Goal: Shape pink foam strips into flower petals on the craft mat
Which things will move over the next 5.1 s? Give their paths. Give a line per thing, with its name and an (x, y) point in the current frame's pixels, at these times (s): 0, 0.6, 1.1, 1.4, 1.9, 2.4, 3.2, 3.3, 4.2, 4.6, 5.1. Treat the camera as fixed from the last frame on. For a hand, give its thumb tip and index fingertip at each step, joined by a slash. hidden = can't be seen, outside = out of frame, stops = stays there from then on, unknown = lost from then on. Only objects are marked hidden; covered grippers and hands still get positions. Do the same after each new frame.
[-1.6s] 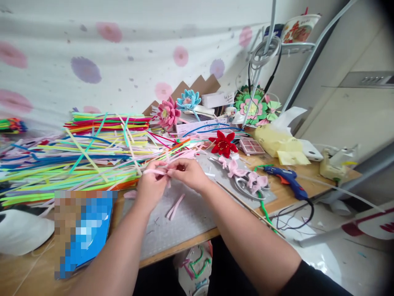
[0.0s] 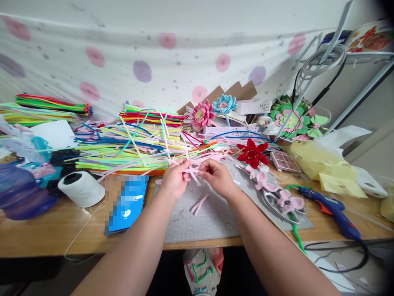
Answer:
bunch of pink pipe cleaners: (192, 171) (188, 167) (191, 167) (193, 168) (188, 167) (192, 169) (198, 170) (198, 168) (203, 170) (186, 165) (193, 167)
left hand: (193, 161)/(189, 166) (189, 159)/(183, 163) (192, 161)/(185, 166) (195, 163)/(189, 166) (188, 156)/(183, 162) (195, 160)/(190, 165) (203, 171)/(201, 167) (201, 169)/(199, 167) (207, 168)/(205, 168) (191, 159)/(188, 162) (195, 166)/(194, 168)
right hand: (199, 173)/(200, 172) (198, 173)/(196, 174) (195, 172)/(198, 173) (195, 172)/(197, 173) (196, 178)/(200, 178) (198, 174)/(196, 169) (200, 169)/(202, 172) (202, 166)/(203, 169) (203, 162)/(206, 166) (209, 200)/(205, 200) (208, 167)/(210, 169)

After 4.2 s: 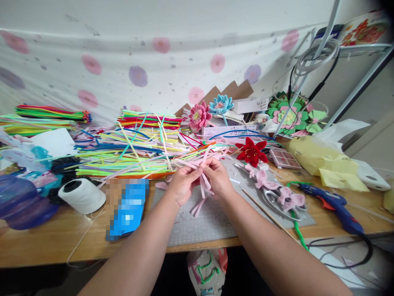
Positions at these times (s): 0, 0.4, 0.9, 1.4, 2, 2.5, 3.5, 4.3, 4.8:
bunch of pink pipe cleaners: (201, 171) (185, 167) (192, 168) (198, 171) (195, 168) (195, 168) (199, 176) (214, 248) outside
left hand: (205, 169)/(203, 169) (189, 161)/(186, 163) (194, 167)/(193, 169) (201, 171)/(201, 173) (197, 166)/(196, 169) (197, 167)/(195, 170) (208, 181)/(207, 177) (212, 244)/(211, 264) outside
right hand: (201, 163)/(204, 166) (208, 201)/(204, 201) (207, 168)/(208, 170) (201, 168)/(203, 167) (203, 173)/(193, 168) (202, 184)/(189, 167) (203, 172)/(201, 173) (230, 236)/(225, 224) outside

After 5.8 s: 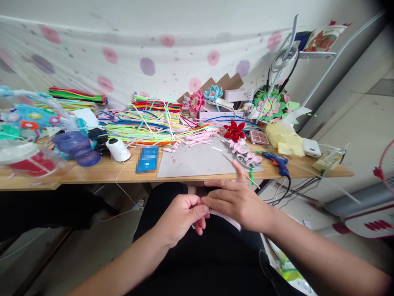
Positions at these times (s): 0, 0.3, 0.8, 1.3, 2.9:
bunch of pink pipe cleaners: (214, 213) (220, 223) (207, 218) (199, 225) (218, 211)
left hand: (213, 206)/(207, 217) (215, 216)/(208, 224) (212, 222)/(206, 229) (209, 217)/(204, 225) (205, 207)/(199, 218)
right hand: (214, 206)/(204, 206) (215, 221)/(209, 216) (215, 220)/(213, 221) (215, 216)/(209, 218) (211, 210)/(207, 212)

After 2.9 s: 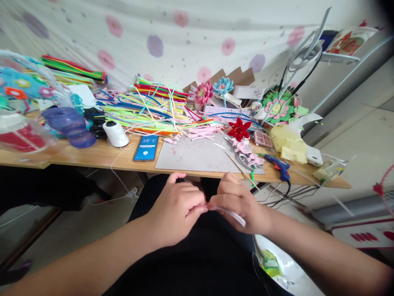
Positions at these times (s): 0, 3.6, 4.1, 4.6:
bunch of pink pipe cleaners: (222, 211) hidden hidden (210, 168)
right hand: (216, 211)/(210, 212) (298, 172)/(298, 171) (292, 168)/(293, 165) (248, 144)/(250, 149)

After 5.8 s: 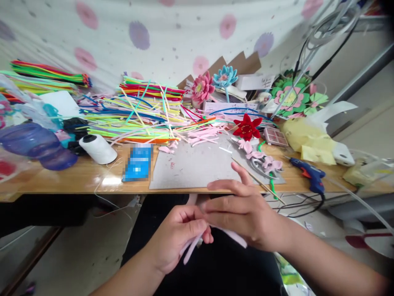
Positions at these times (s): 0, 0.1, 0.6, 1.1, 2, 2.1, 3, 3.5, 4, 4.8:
bunch of pink pipe cleaners: (206, 229) (220, 247) (214, 221) (224, 258) (222, 245) (223, 251) (215, 226) (210, 226) (205, 225) (202, 188)
left hand: (209, 221)/(206, 231) (214, 231)/(208, 241) (205, 232)/(207, 241) (221, 250)/(215, 256) (220, 243)/(211, 251) (217, 242)/(210, 253) (210, 237)/(207, 241) (203, 216)/(200, 226) (211, 218)/(209, 226) (206, 187)/(206, 191)
right hand: (217, 222)/(209, 225) (218, 232)/(214, 236) (207, 227)/(210, 235) (229, 247)/(220, 249) (221, 243)/(219, 240) (221, 246)/(220, 247) (210, 242)/(211, 239) (207, 215)/(214, 225) (214, 221)/(209, 219) (213, 181)/(210, 184)

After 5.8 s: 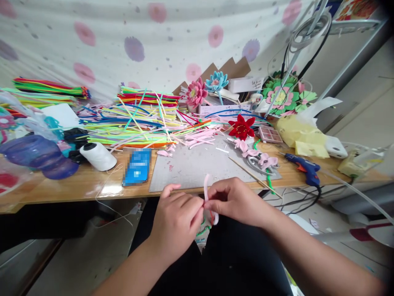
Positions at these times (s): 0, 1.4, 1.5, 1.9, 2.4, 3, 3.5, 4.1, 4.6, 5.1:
bunch of pink pipe cleaners: (206, 197) (202, 202) (202, 201) (191, 196) (192, 197) (198, 216) (190, 205) (191, 190) (194, 197) (195, 194)
left hand: (198, 203)/(201, 215) (202, 211)/(204, 228) (198, 210)/(200, 226) (193, 192)/(196, 197) (191, 194)/(193, 208) (201, 227)/(200, 235) (191, 209)/(194, 204) (197, 194)/(203, 191) (199, 201)/(203, 209) (200, 199)/(200, 213)
right hand: (204, 205)/(208, 210) (206, 208)/(208, 214) (206, 205)/(208, 211) (206, 199)/(198, 201) (200, 211)/(194, 214) (209, 223)/(209, 229) (197, 210)/(202, 224) (195, 202)/(193, 212) (196, 197)/(201, 201) (197, 194)/(204, 202)

